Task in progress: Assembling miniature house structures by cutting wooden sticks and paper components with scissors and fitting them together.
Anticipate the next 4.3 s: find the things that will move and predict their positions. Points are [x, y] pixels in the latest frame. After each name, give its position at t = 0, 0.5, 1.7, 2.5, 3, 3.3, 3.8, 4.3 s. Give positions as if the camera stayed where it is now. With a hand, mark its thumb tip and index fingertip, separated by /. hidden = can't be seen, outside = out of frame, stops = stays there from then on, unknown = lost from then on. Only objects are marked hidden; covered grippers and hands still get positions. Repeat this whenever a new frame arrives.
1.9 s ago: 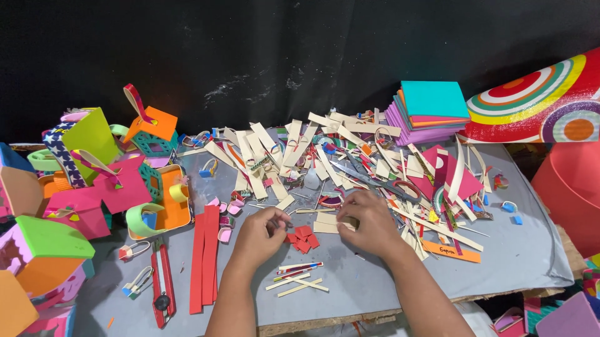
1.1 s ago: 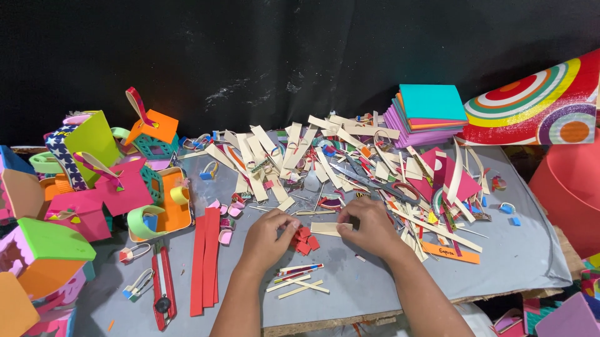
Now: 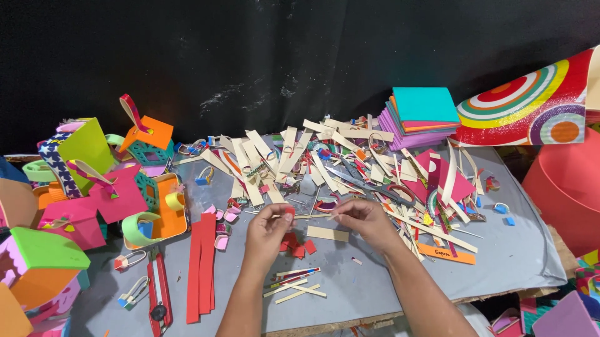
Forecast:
beige strip with patterned red back: [313, 216] [330, 216] [323, 212] [314, 210] [309, 224] [310, 225] [307, 234] [312, 232]
small red foam piece: [288, 217] [314, 226] [313, 224] [313, 226] [309, 231] [309, 232] [311, 243] [314, 239]
left hand: [290, 218]/[291, 208] [314, 224]/[311, 219] [312, 223]/[309, 218] [313, 226]/[302, 210] [309, 232]/[289, 203] [308, 234]/[287, 197] [314, 242]/[281, 188] [316, 235]/[283, 190]
right hand: [334, 221]/[332, 213] [331, 220]/[333, 213] [323, 228]/[322, 219] [319, 229]/[319, 216] [314, 235]/[311, 226] [313, 236]/[310, 227] [311, 249]/[306, 236] [313, 243]/[313, 231]

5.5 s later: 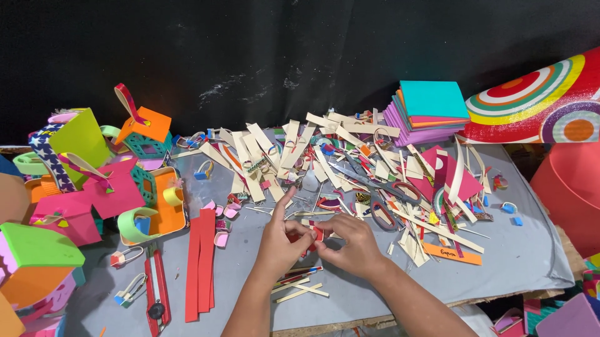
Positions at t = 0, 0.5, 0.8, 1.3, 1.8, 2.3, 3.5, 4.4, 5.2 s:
beige strip with patterned red back: [316, 230] [317, 230] [318, 224] [317, 223] [321, 209] [318, 212] [323, 222] [327, 222] [316, 225]
small red foam piece: [317, 234] [318, 233] [317, 229] [315, 228] [294, 212] [290, 210] [281, 208] [282, 207] [291, 219]
left hand: [314, 232]/[293, 187] [314, 230]/[292, 186] [309, 223]/[295, 188] [313, 227]/[304, 195] [291, 216]/[292, 200] [289, 217]/[289, 206] [282, 214]/[279, 203] [282, 213]/[280, 206] [304, 223]/[297, 211]
right hand: [315, 239]/[316, 227] [316, 237]/[315, 226] [315, 235]/[316, 222] [313, 239]/[314, 219] [335, 218]/[329, 211] [326, 213]/[334, 200] [337, 230]/[331, 225] [339, 225]/[341, 217] [328, 225]/[328, 219]

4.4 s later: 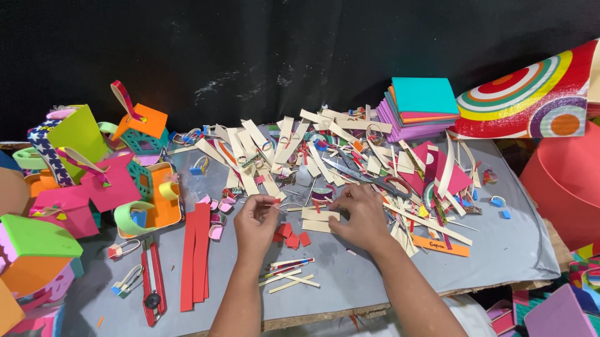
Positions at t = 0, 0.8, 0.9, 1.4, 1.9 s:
beige strip with patterned red back: [320, 215] [308, 218] [303, 216] [291, 205] [283, 205]
small red foam piece: [276, 201] [284, 212] hidden hidden hidden
gray-handled scissors: [366, 179] [366, 179] [366, 179] [365, 180] [394, 147]
left hand: [275, 207]/[273, 200] [297, 217]/[290, 205] [291, 213]/[287, 205] [277, 208]/[271, 192] [270, 206]/[261, 195]
right hand: [331, 218]/[333, 210] [321, 218]/[320, 213] [331, 207]/[330, 203] [392, 193]/[394, 186] [396, 182]/[403, 162]

